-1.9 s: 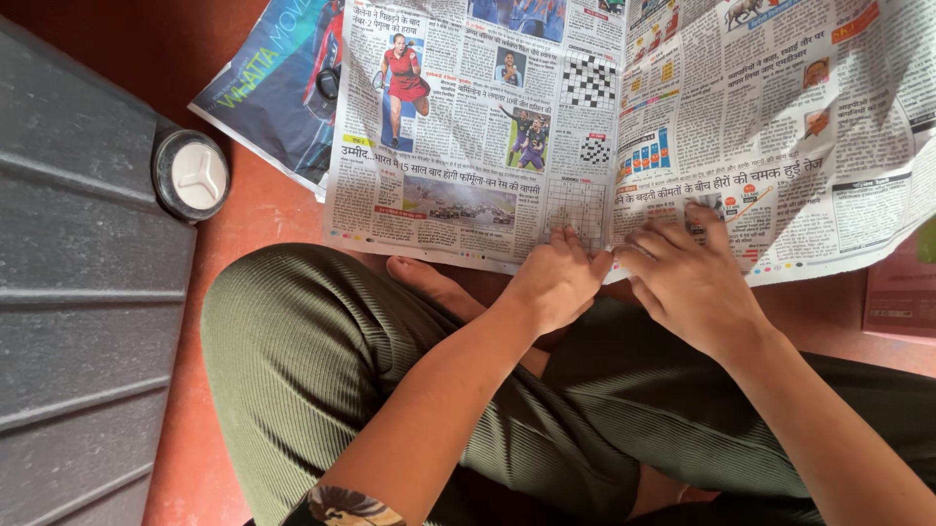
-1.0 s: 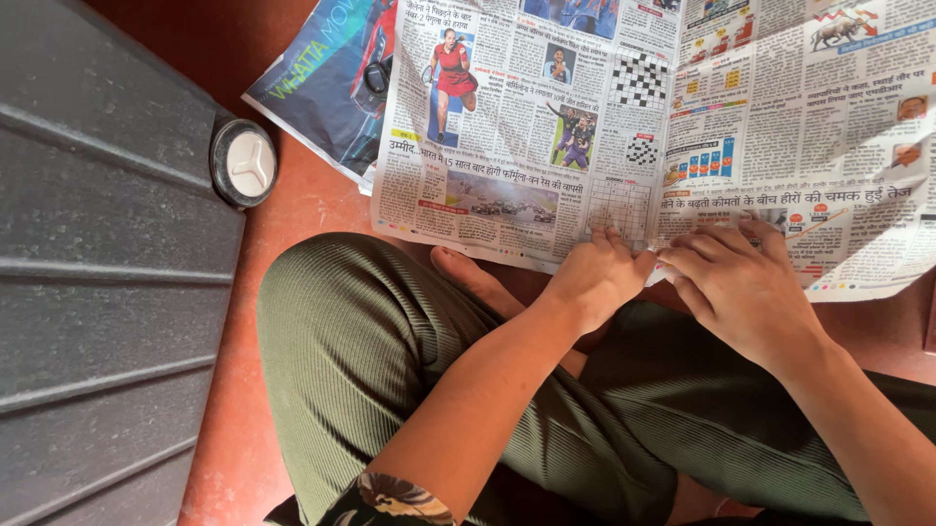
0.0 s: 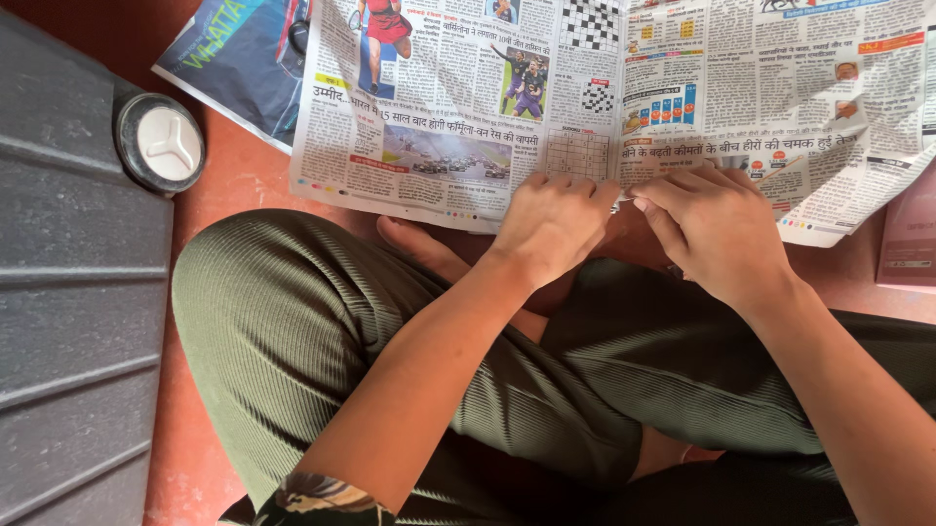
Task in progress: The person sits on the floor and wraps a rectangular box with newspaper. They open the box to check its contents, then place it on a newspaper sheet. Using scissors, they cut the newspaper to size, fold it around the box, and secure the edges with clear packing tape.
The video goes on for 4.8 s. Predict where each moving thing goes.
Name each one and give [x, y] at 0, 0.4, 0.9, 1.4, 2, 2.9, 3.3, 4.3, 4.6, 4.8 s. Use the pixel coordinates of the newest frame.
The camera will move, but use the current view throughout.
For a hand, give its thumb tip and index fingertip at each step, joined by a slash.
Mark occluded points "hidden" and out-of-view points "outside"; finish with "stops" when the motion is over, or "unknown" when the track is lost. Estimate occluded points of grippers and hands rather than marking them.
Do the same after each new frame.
printed newspaper sheet: [617, 80] [615, 76] [621, 19] [611, 40] [609, 45] [620, 55] [626, 47] [632, 70] [625, 70] [618, 70]
left hand: [606, 221]/[599, 202] [616, 219]/[605, 194] [594, 222]/[591, 203] [576, 234]/[586, 214] [567, 226]/[569, 215] [582, 224]/[587, 207] [606, 229]/[597, 220] [292, 99]/[259, 103] [329, 101]/[272, 87] [318, 107]/[271, 80]
right hand: [646, 205]/[643, 197] [646, 201]/[642, 195] [649, 221]/[643, 182] [655, 223]/[649, 209] [639, 238]/[641, 214] [652, 224]/[637, 202] [632, 229]/[637, 211] [673, 252]/[683, 248] [644, 259]/[648, 253] [635, 250]/[648, 250]

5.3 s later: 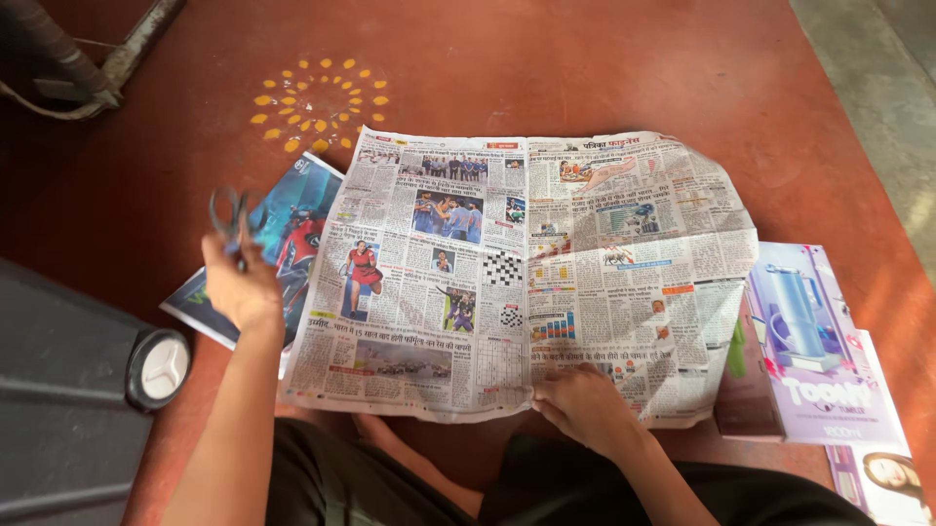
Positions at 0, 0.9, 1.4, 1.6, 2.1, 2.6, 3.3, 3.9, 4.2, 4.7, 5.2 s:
printed newspaper sheet: [524, 270] [519, 285] [515, 259] [501, 245] [522, 250] [520, 243] [524, 247] [531, 253] [529, 256] stops
black-handled scissors: [234, 231] [536, 392] [630, 358] [585, 380] [543, 418] [539, 412] [535, 411] [540, 405] [530, 408] [531, 404] [541, 395]
left hand: [251, 241]/[242, 242] [501, 389]/[511, 415] [493, 388]/[493, 399] [483, 358]/[489, 367] [509, 352]/[517, 372] [512, 353]/[518, 369] [517, 353]/[522, 381] [520, 361]/[526, 382] [518, 359]/[522, 364] [508, 359]/[520, 365] [513, 366]/[513, 360]
right hand: [534, 405]/[541, 401] [545, 404]/[546, 386] [642, 352]/[612, 379] [596, 371]/[573, 402] [549, 403]/[528, 450] [543, 399]/[528, 439] [539, 403]/[524, 443] [546, 395]/[525, 436] [536, 398]/[519, 437] [536, 393]/[523, 433] [544, 385]/[530, 426]

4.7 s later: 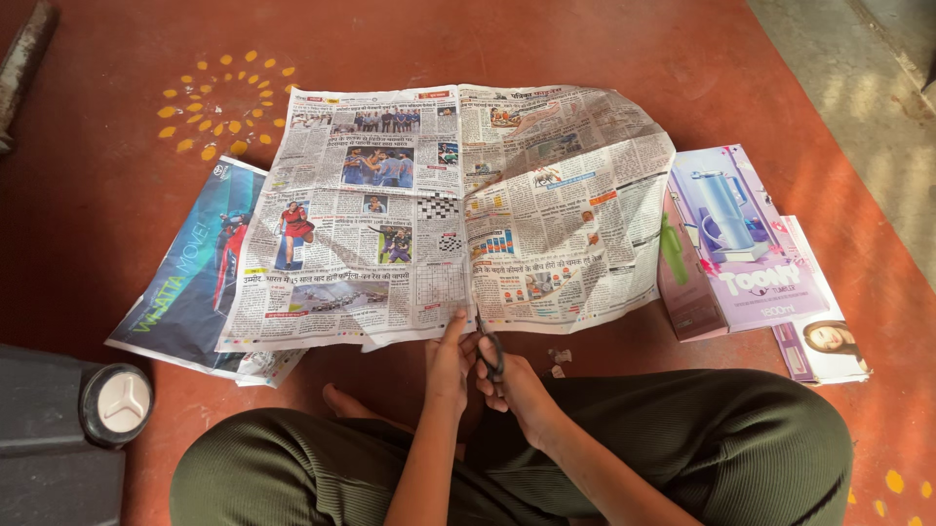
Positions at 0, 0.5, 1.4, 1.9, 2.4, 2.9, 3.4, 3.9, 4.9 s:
black-handled scissors: [487, 348] [494, 337] [497, 336] [497, 337] [542, 313] [506, 317] [518, 318] [516, 305] [512, 307]
left hand: [463, 312]/[478, 316] [470, 318]/[472, 314] [475, 319]/[482, 324] [474, 321]/[481, 319] [456, 314]/[467, 327] [474, 316]/[489, 328] [474, 316]/[488, 314] [480, 322]/[495, 319] [478, 319]/[489, 348]
right hand: [489, 336]/[486, 375] [494, 326]/[490, 367] [498, 324]/[492, 360] [494, 323]/[496, 355] [547, 307]/[541, 347] [513, 302]/[511, 351] [521, 302]/[517, 346] [519, 286]/[516, 331] [511, 291]/[511, 333]

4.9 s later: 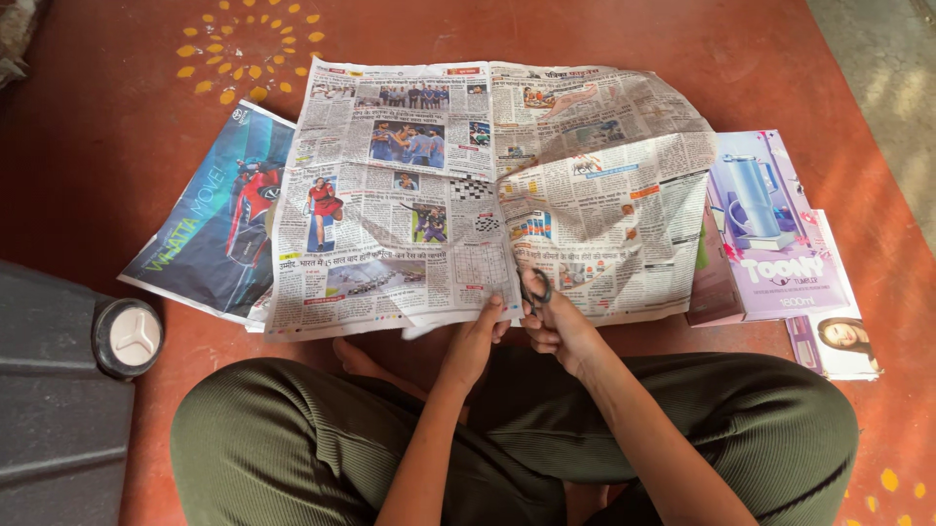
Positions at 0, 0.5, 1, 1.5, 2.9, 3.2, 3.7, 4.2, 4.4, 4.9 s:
printed newspaper sheet: [494, 196] [495, 198] [498, 204] [502, 207] [494, 214] [495, 213] [480, 201] [487, 221] stops
black-handled scissors: [532, 286] [528, 284] [532, 275] [533, 269] [520, 261] [523, 254] [518, 272] stops
left hand: [495, 296]/[503, 326] [500, 298]/[506, 328] [503, 307]/[512, 332] [504, 308]/[502, 341] [501, 324]/[515, 329] [506, 328]/[516, 330] [475, 312]/[501, 326] [509, 360]/[523, 374] [503, 363]/[514, 374] [497, 363]/[514, 368]
right hand: [533, 270]/[528, 313] [528, 269]/[530, 309] [537, 261]/[535, 308] [531, 257]/[531, 302] [515, 247]/[525, 286] [522, 243]/[537, 283] [527, 251]/[529, 300] [517, 251]/[521, 294] [508, 262]/[524, 296] [510, 259]/[526, 292]

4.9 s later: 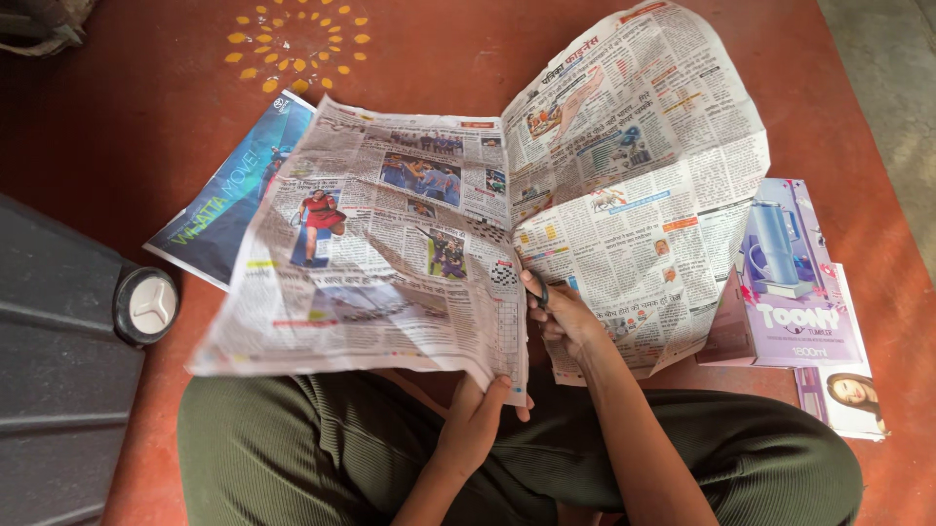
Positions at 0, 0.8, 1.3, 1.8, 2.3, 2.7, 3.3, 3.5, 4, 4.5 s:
printed newspaper sheet: [509, 234] [514, 239] [505, 245] [508, 248] [506, 249] [504, 251] [508, 252] [496, 249] [501, 240] [500, 240]
black-handled scissors: [534, 286] [536, 271] [529, 278] [531, 275] [531, 267] [530, 275] [527, 256] [519, 258] [524, 243] [530, 228]
left hand: [503, 375]/[519, 382] [498, 398]/[522, 419] [496, 394]/[520, 409] [503, 402]/[527, 423] [491, 405]/[515, 408] [468, 404]/[498, 393] [478, 406]/[498, 409] [477, 402]/[499, 408] [491, 404]/[514, 410] [496, 407]/[509, 394]
right hand: [527, 273]/[538, 307] [537, 256]/[530, 302] [526, 260]/[532, 300] [523, 261]/[531, 294] [530, 255]/[528, 289] [523, 262]/[535, 295] [518, 235]/[524, 269] [502, 246]/[519, 273] [514, 224]/[523, 262] [525, 219]/[533, 247]

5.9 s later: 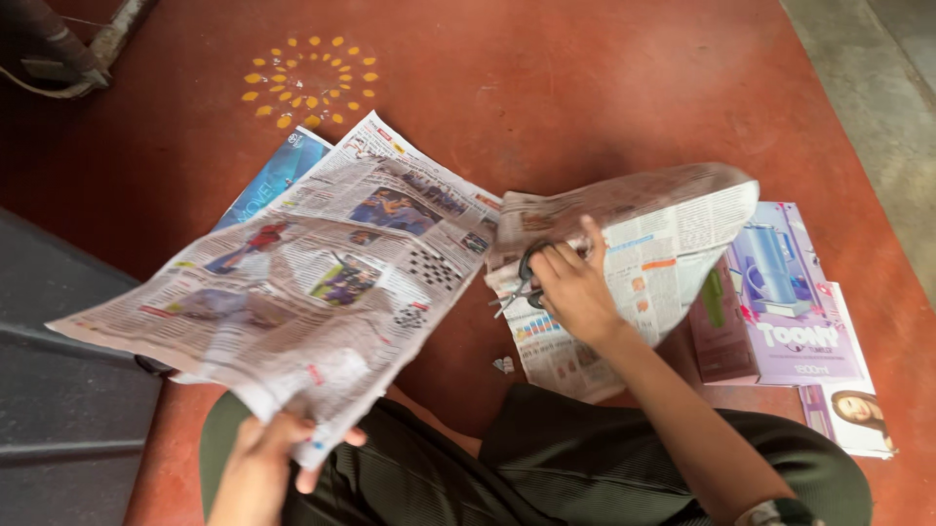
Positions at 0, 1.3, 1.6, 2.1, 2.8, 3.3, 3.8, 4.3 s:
printed newspaper sheet: [314, 278] [329, 266] [312, 267] [351, 257] [351, 246] stops
newspaper half with orange graphics: [622, 270] [688, 221] [742, 199] [649, 186] [580, 254] [622, 224] [611, 216] [560, 292]
black-handled scissors: [532, 278] [842, 207] [917, 206] [717, 251] [609, 288] [628, 267] [602, 263] [572, 307]
left hand: [296, 425]/[337, 413] [139, 392]/[173, 364] [145, 392]/[173, 368] [163, 380]/[159, 379] [502, 366]/[497, 348] [624, 334]/[615, 326] [515, 289]/[537, 299] [489, 287]/[484, 287]
right hand: [545, 296]/[536, 271] [834, 226]/[855, 219] [895, 215]/[928, 219] [711, 249]/[725, 231] [596, 288]/[608, 283] [615, 263]/[629, 264] [588, 272]/[605, 258] [535, 313]/[559, 307]

